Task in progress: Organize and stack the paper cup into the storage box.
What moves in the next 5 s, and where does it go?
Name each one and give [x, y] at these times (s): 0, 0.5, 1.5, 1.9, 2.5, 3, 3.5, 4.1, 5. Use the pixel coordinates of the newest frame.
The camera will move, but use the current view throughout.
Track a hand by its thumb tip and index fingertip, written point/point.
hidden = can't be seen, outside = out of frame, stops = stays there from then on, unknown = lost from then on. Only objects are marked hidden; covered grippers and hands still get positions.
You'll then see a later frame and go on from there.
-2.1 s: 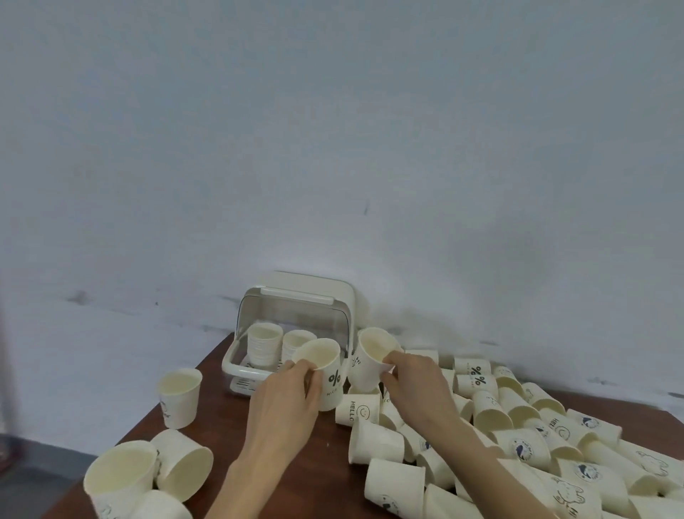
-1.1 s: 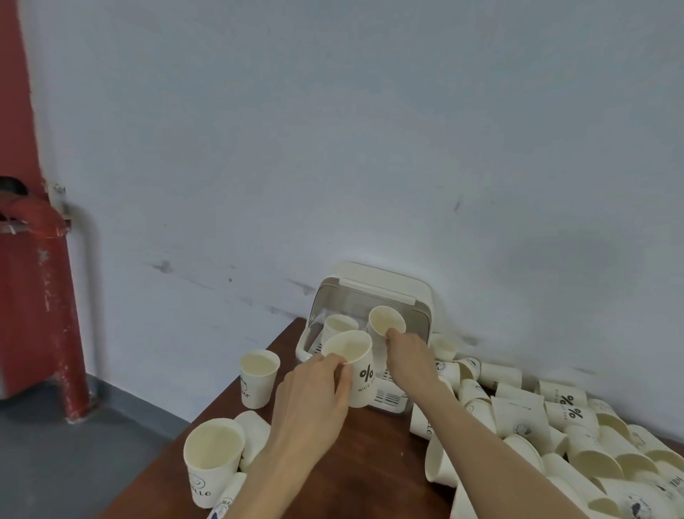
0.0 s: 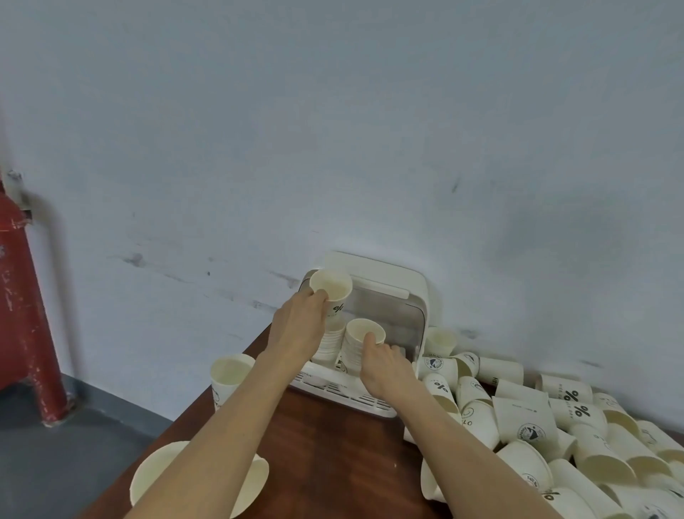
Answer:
paper cup with percent print: [331, 291] [325, 317] hidden hidden hidden hidden hidden hidden hidden
paper cup with percent print: [430, 482] [430, 482] [430, 482] [430, 482] [430, 482] [457, 472] [431, 450] [532, 474] outside
left hand: [322, 300]/[320, 304] [310, 323]/[316, 326] [348, 393]/[354, 369] [421, 472]/[422, 440] outside/[456, 500] [452, 481]/[447, 496] [428, 466]/[432, 463] [564, 511]/[561, 490] outside
right hand: [376, 359]/[371, 345] [373, 359]/[368, 342] [453, 424]/[442, 391] outside/[574, 485] outside outside outside outside outside

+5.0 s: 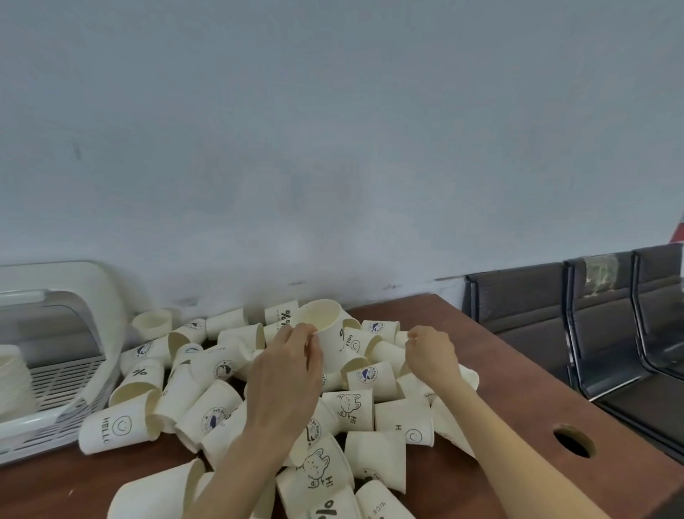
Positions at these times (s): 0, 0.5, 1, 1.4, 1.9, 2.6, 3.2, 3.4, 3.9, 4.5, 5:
paper cup with percent print: [323, 334] [338, 337] [333, 340] [290, 351] [172, 418] outside outside outside outside outside outside
paper cup with rabbit drawing: [403, 340] [413, 342] [427, 314] [374, 316] [264, 370] [81, 456] outside outside outside [5, 361] [4, 362]
left hand: [314, 336]/[317, 330] [333, 333]/[337, 332] [323, 338]/[327, 333] [266, 355]/[273, 348] [93, 461]/[111, 447] outside outside outside outside outside outside
right hand: [419, 343]/[411, 343] [434, 343]/[435, 339] [444, 316]/[438, 317] [398, 320]/[393, 324] [280, 390]/[271, 378] [80, 472]/[66, 461] outside outside outside outside/[1, 381] outside

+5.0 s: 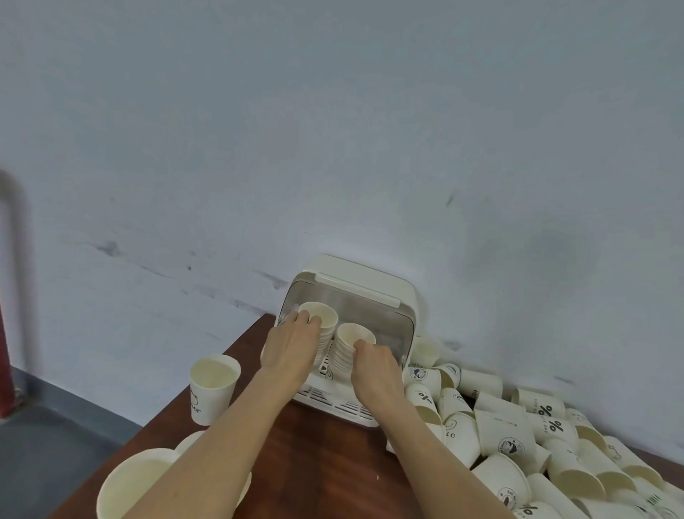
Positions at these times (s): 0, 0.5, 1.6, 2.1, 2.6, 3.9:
paper cup with blue logo: outside outside outside outside outside [515, 478]
left hand: [300, 333]/[312, 316] [306, 349]/[311, 306] outside/[253, 515] outside outside [528, 481]/[520, 487]
right hand: [363, 355]/[358, 356] [368, 362]/[361, 342] outside/[385, 500] outside/[389, 514] outside outside

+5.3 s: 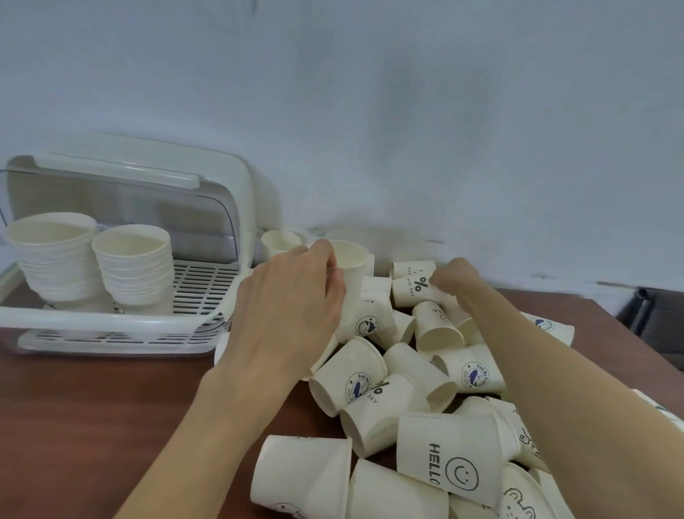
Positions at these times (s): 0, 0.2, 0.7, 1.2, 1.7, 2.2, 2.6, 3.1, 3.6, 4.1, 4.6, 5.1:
paper cup with blue logo: [346, 280] [341, 281] [279, 267] [84, 316] outside outside outside outside outside outside hidden hidden
paper cup with percent print: [416, 288] [417, 278] [409, 251] [336, 255] [200, 313] [113, 257] [113, 205] [132, 240] [135, 242] [134, 241] hidden hidden
left hand: [338, 263]/[330, 270] [333, 261]/[327, 271] [283, 255]/[281, 265] [138, 277]/[145, 291] outside outside outside outside outside outside/[26, 249] outside outside
right hand: [442, 280]/[443, 282] [446, 271]/[447, 271] [426, 237]/[417, 240] [364, 242]/[356, 242] [221, 304]/[224, 285] [111, 246]/[123, 237] [113, 201]/[121, 212] [142, 256]/[140, 267] [141, 266]/[138, 260] [138, 283]/[137, 258] [101, 348]/[103, 280] outside/[39, 448]

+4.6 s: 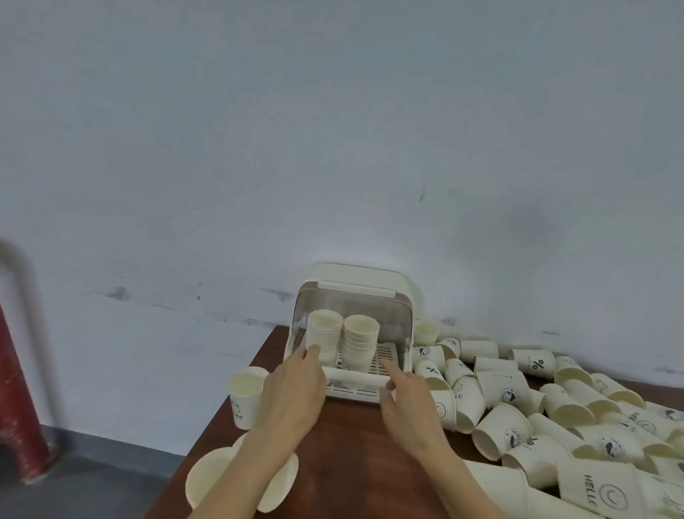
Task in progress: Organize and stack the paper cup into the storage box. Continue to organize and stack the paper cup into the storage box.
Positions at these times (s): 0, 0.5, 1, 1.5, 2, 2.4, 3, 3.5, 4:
paper cup with bear drawing: [276, 478] [276, 478] [276, 478] [305, 462] [328, 450] [380, 463] [473, 446] [498, 456] [488, 451]
paper cup with HELLO smiley: [600, 488] [600, 488] [600, 488] [600, 488] [600, 488] [600, 488] [597, 488] [594, 489] [609, 469]
left hand: [316, 362]/[320, 352] [295, 446]/[306, 425] [269, 468]/[282, 448] [287, 466]/[286, 461] [322, 432]/[308, 434] [354, 438]/[361, 434] [456, 456]/[454, 463] [478, 461]/[481, 463] [473, 454]/[475, 458]
right hand: [387, 386]/[381, 351] [408, 465]/[404, 421] [381, 487]/[373, 439] [380, 499]/[370, 453] [384, 493]/[372, 448] [423, 483]/[414, 439] [601, 483]/[584, 447] [656, 503]/[656, 493] [646, 487]/[631, 479]

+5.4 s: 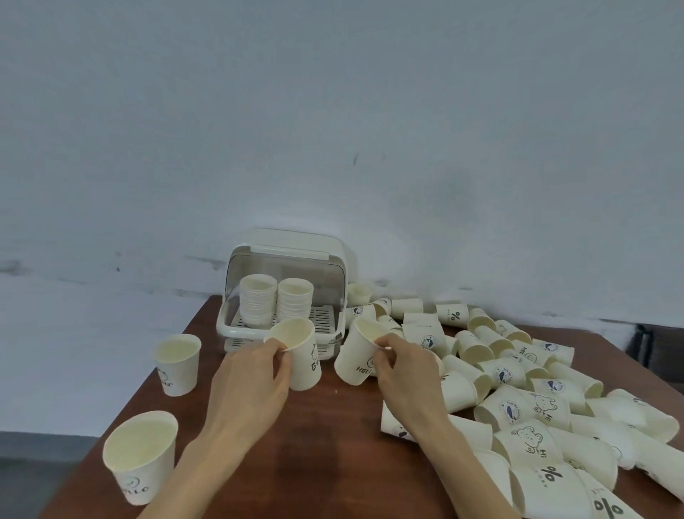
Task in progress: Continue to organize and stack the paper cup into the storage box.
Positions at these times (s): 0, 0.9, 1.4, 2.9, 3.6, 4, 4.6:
paper cup with bear drawing: [296, 352] [251, 321] [245, 305] [258, 282] hidden hidden hidden
paper cup with HELLO smiley: [361, 350] [294, 266] [289, 278] [292, 285] hidden hidden hidden
stack of nested paper cups: [258, 300] [258, 300] [258, 300] [261, 299] [264, 289] [267, 286] [269, 285]
left hand: [285, 347]/[288, 351] [238, 313]/[240, 325] [233, 296]/[234, 309] [247, 296]/[253, 291] [256, 288]/[259, 272] [256, 280]/[259, 267] [255, 281]/[259, 260]
right hand: [380, 346]/[371, 338] [314, 265]/[310, 267] [310, 289]/[303, 287] [308, 308]/[298, 293] [299, 291]/[303, 278] [299, 283]/[304, 272] [304, 288]/[305, 266]

